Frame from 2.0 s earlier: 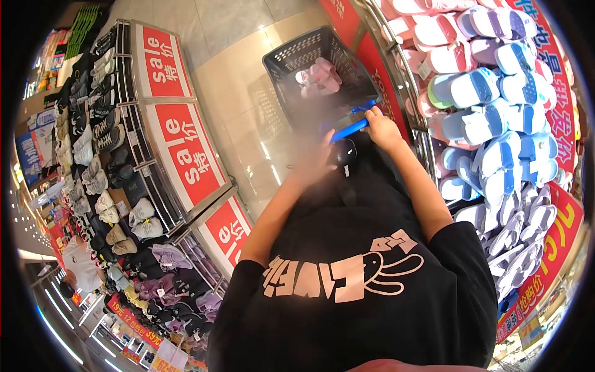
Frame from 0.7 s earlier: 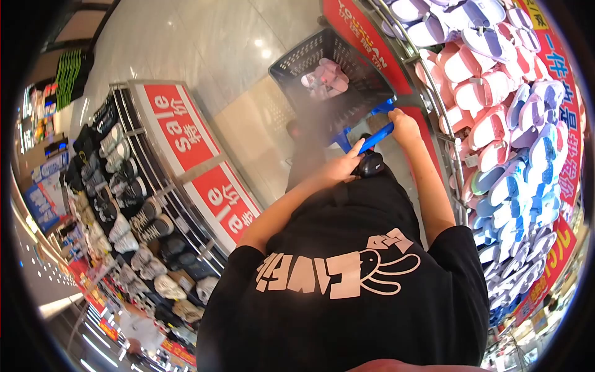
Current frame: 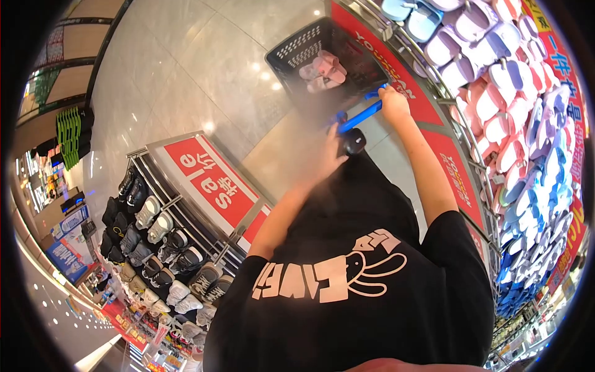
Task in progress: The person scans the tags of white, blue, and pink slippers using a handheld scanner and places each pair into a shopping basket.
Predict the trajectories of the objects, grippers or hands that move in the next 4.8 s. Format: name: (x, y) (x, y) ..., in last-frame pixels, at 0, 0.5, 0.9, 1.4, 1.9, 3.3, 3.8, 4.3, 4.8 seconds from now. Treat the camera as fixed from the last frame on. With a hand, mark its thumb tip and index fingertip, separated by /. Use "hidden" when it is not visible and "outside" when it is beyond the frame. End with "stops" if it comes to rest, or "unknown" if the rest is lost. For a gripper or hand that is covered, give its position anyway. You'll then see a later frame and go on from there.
black shopping basket with blue handle: (324, 73) (283, 30) (252, 8) outside outside outside outside stops
black handheld barcode scanner: (351, 142) (297, 102) (236, 51) (212, 16) outside outside outside outside outside
left hand: (345, 158)/(339, 136) (295, 116)/(292, 107) (242, 55)/(249, 54) (216, 18)/(218, 20) outside outside outside outside outside
right hand: (385, 100)/(383, 97) (334, 46)/(332, 45) (291, 25)/(293, 24) (258, 20)/(261, 17) outside outside (321, 5)/(322, 8) (336, 1)/(336, 5) (335, 2)/(338, 6)

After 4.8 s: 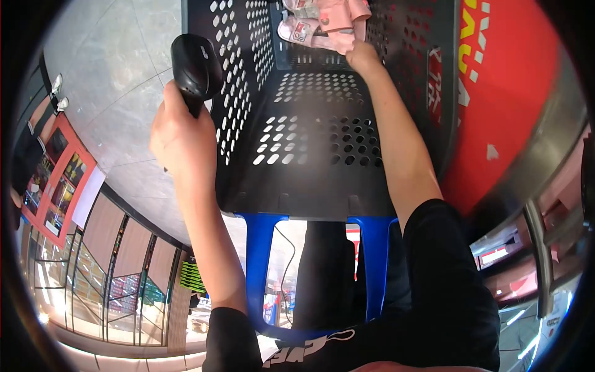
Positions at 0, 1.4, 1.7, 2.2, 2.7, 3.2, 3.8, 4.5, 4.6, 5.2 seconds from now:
black shopping basket with blue handle: (318, 112) (239, 99) (290, 72) stops
black handheld barcode scanner: (196, 70) hidden hidden (294, 144) (288, 153) (289, 156) (236, 273) outside outside outside
pair of pink slippers: (344, 20) (344, 20) (344, 20) (344, 20) (282, 17) (286, 19) (235, 101) outside outside (532, 318)
left hand: (193, 104)/(183, 86) (270, 167)/(257, 152) (300, 159)/(290, 142) (302, 158)/(294, 152) (291, 177)/(294, 172) (293, 177)/(295, 167) (248, 296)/(247, 284) outside outside outside
right hand: (348, 51)/(353, 46) (511, 288)/(554, 263) unknown

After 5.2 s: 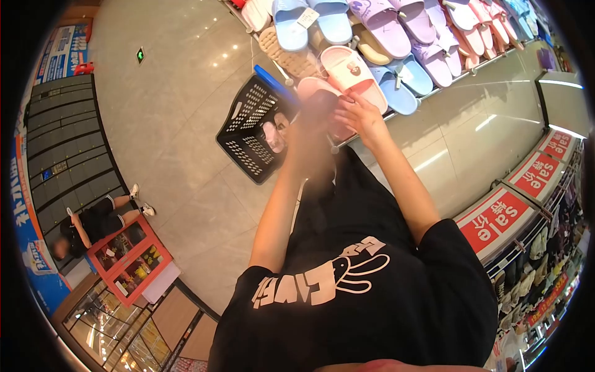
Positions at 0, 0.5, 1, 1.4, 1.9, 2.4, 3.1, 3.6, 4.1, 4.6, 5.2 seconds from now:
black handheld barcode scanner: (316, 112) (287, 96) (291, 104) (291, 101) (291, 102) (273, 132) (298, 140) (305, 147) (281, 199) (267, 205) (249, 189)
left hand: (329, 124)/(323, 110) (302, 109)/(297, 104) (304, 116)/(301, 107) (302, 116)/(304, 109) (296, 119)/(296, 112) (276, 150)/(278, 142) (301, 160)/(296, 152) (307, 165)/(300, 150) (288, 210)/(285, 206) (271, 214)/(270, 212) (252, 198)/(248, 194)
right hand: (349, 104)/(347, 94) (352, 115)/(350, 112) (348, 118)/(349, 117) (344, 119)/(343, 118) (302, 117)/(307, 115) (321, 114)/(319, 120) (319, 109)/(318, 115) (317, 116)/(320, 124) (340, 161)/(348, 159) (304, 153)/(315, 151) (269, 145)/(271, 144)

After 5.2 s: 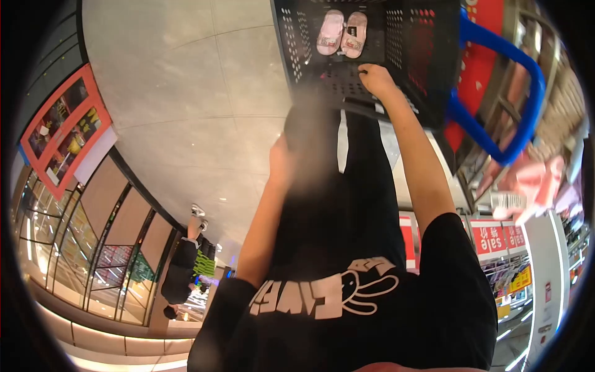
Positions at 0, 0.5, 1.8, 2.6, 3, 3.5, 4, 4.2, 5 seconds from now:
black handheld barcode scanner: (302, 126) (321, 119) hidden (105, 136) (74, 117) hidden hidden hidden hidden
pair of pinkish-white cartoon slippers: (342, 34) (341, 33) (406, 118) (310, 149) (290, 109) outside hidden hidden hidden
left hand: (302, 146)/(295, 133) (318, 126)/(314, 110) (296, 155)/(289, 132) (112, 155)/(114, 146) (80, 141)/(84, 133) unknown
right hand: (362, 71)/(362, 68) (342, 39)/(338, 30) (409, 126)/(411, 118) (316, 149)/(320, 147) (286, 109)/(296, 110) outside unknown

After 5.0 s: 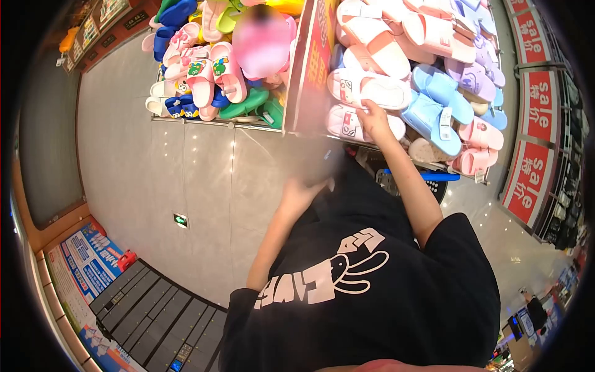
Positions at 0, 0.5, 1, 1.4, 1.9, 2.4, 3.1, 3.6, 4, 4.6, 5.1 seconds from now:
black handheld barcode scanner: (321, 163) (326, 151) (333, 149) (328, 154) (322, 164) (340, 161) (339, 161) (335, 168) (341, 170) (352, 161) (358, 156)
left hand: (324, 182)/(319, 162) (330, 169)/(324, 149) (337, 167)/(331, 153) (330, 173)/(324, 160) (327, 181)/(320, 168) (342, 177)/(337, 161) (342, 177)/(337, 162) (334, 183)/(329, 169) (336, 193)/(333, 176) (352, 178)/(348, 169) (362, 179)/(359, 164)
right hand: (356, 110)/(360, 102) (367, 124)/(365, 111) (377, 122)/(377, 117) (369, 132)/(366, 124) (368, 134)/(366, 127) (368, 134)/(368, 126) (382, 135)/(377, 126) (390, 142)/(391, 140) (383, 139)/(381, 137) (384, 135)/(381, 123) (384, 135)/(379, 126)

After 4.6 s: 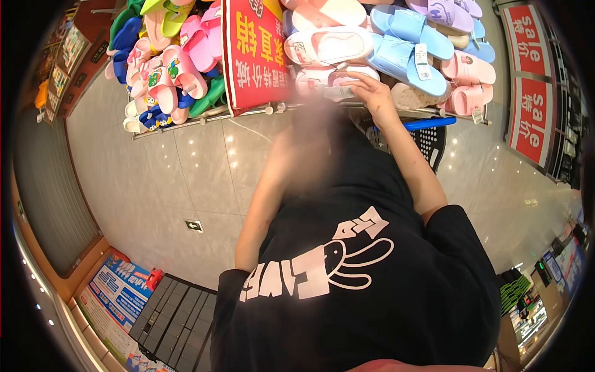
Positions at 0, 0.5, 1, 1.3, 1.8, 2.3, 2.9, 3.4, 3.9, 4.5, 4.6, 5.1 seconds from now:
black shopping basket with blue handle: (425, 144) (425, 144) (425, 144) (425, 144) (425, 144) (425, 144) (425, 144) (425, 144) (405, 175) (402, 185) (400, 185) (365, 193)
black handheld barcode scanner: (318, 123) (325, 116) (330, 105) (332, 101) (336, 104) (303, 140) (280, 167) (273, 205) (279, 215) (292, 220) (287, 222) (256, 235)
left hand: (321, 142)/(317, 133) (334, 140)/(329, 125) (329, 131)/(326, 108) (317, 119)/(321, 106) (319, 118)/(325, 110) (306, 154)/(307, 141) (276, 180)/(275, 169) (273, 218)/(272, 210) (284, 227)/(280, 222) (285, 230)/(284, 225) (276, 232)/(275, 226) (250, 244)/(252, 231)
right hand: (352, 88)/(346, 75) (352, 87)/(345, 79) (351, 84)/(343, 79) (353, 86)/(346, 79) (355, 87)/(347, 80) (365, 108)/(365, 101) (390, 173)/(388, 175) (395, 170)/(394, 169) (410, 121)/(413, 121) (372, 156)/(372, 158) (369, 167)/(370, 168) (341, 219)/(344, 215)

